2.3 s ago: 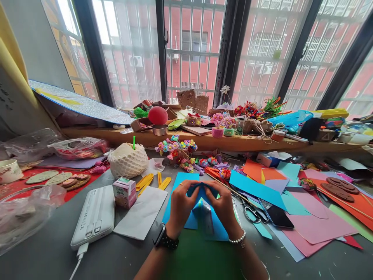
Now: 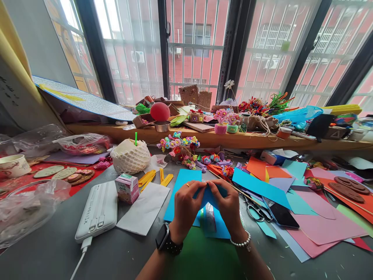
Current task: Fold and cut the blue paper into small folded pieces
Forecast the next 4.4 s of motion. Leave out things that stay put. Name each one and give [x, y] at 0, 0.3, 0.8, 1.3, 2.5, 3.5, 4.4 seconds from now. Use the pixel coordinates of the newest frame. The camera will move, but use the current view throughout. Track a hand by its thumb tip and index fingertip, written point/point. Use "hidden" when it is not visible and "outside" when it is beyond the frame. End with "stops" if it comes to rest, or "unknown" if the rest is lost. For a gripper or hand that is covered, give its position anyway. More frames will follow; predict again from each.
small blue paper square: [207, 195] [207, 196] [207, 197] [206, 198] [206, 201] [206, 201] [205, 205]
left hand: [205, 186]/[207, 187] [205, 186]/[207, 187] [205, 186]/[206, 187] [203, 186]/[204, 187] [204, 186]/[205, 187] [204, 185]/[205, 186] [204, 184]/[197, 175]

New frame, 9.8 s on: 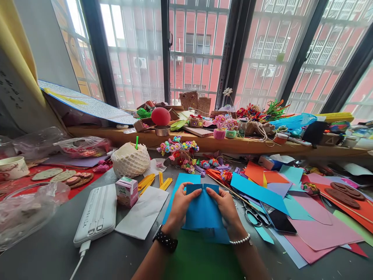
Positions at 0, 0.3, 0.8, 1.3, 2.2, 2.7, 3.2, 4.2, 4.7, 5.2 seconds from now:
small blue paper square: [203, 206] [202, 207] [203, 207] [202, 203] [202, 203] [203, 203] [203, 203] [202, 203] [202, 201] [185, 190]
left hand: [203, 189]/[193, 184] [203, 189]/[193, 184] [204, 191]/[193, 185] [202, 190]/[192, 184] [203, 191]/[193, 184] [203, 191]/[193, 184] [203, 190]/[195, 185] [203, 192]/[196, 186] [201, 190]/[192, 182] [184, 182]/[173, 175]
right hand: [208, 188]/[206, 190] [207, 190]/[206, 191] [207, 189]/[206, 191] [207, 190]/[205, 193] [208, 190]/[204, 190] [208, 190]/[205, 190] [208, 189]/[205, 190] [207, 190]/[204, 190] [210, 187]/[208, 188] [206, 199]/[203, 200]

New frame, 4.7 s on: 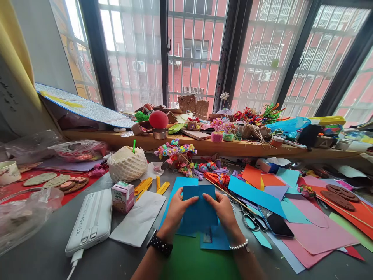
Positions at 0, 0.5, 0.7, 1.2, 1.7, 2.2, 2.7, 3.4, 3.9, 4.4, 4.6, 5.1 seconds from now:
small blue paper square: [199, 205] [182, 194] [184, 196] [197, 206] [199, 207] [200, 206] [199, 205] [198, 204] stops
left hand: [198, 195]/[189, 186] [182, 186]/[170, 180] [184, 187]/[172, 181] [198, 196]/[188, 189] [200, 196]/[190, 188] [201, 197]/[189, 188] [200, 197]/[191, 187] [199, 196]/[188, 186] [200, 196]/[191, 187] [199, 195]/[189, 186] [199, 195]/[190, 185] [200, 197]/[192, 188]
right hand: [208, 192]/[205, 192] [204, 204]/[201, 205] [203, 209]/[201, 208] [202, 195]/[201, 200] [204, 194]/[202, 198] [204, 196]/[202, 197] [205, 196]/[202, 197] stops

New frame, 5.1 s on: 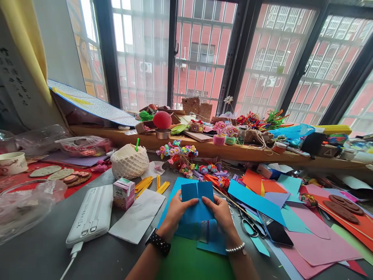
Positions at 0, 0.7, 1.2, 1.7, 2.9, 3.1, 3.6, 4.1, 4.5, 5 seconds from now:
small blue paper square: [198, 202] [199, 201] [199, 201] [199, 200] [195, 193] [197, 197] [197, 207] [203, 209] [206, 202] [208, 203]
left hand: [200, 198]/[192, 189] [200, 200]/[194, 190] [200, 199]/[191, 187] [201, 198]/[192, 188] [196, 193]/[188, 186] [188, 188]/[176, 180] [197, 196]/[195, 195] [201, 197]/[204, 191] [202, 195]/[203, 195] [203, 195]/[205, 196]
right hand: [203, 197]/[201, 196] [204, 198]/[202, 197] [205, 196]/[202, 196] [206, 196]/[203, 195] [205, 198]/[204, 199] [209, 196]/[210, 202] [207, 199]/[205, 200] [207, 195]/[205, 196] stops

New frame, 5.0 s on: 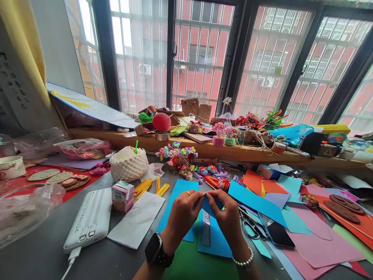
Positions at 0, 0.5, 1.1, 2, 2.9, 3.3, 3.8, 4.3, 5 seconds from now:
small blue paper square: [207, 205] [208, 204] [206, 205] [205, 206] [205, 204] [205, 204] [205, 204] [204, 204] [199, 217]
left hand: [203, 197]/[205, 198] [203, 197]/[205, 199] [202, 197]/[204, 197] [200, 197]/[202, 199] [201, 197]/[203, 194] [201, 197]/[204, 197] [200, 198]/[203, 198] [198, 196]/[200, 198] [198, 196]/[190, 186]

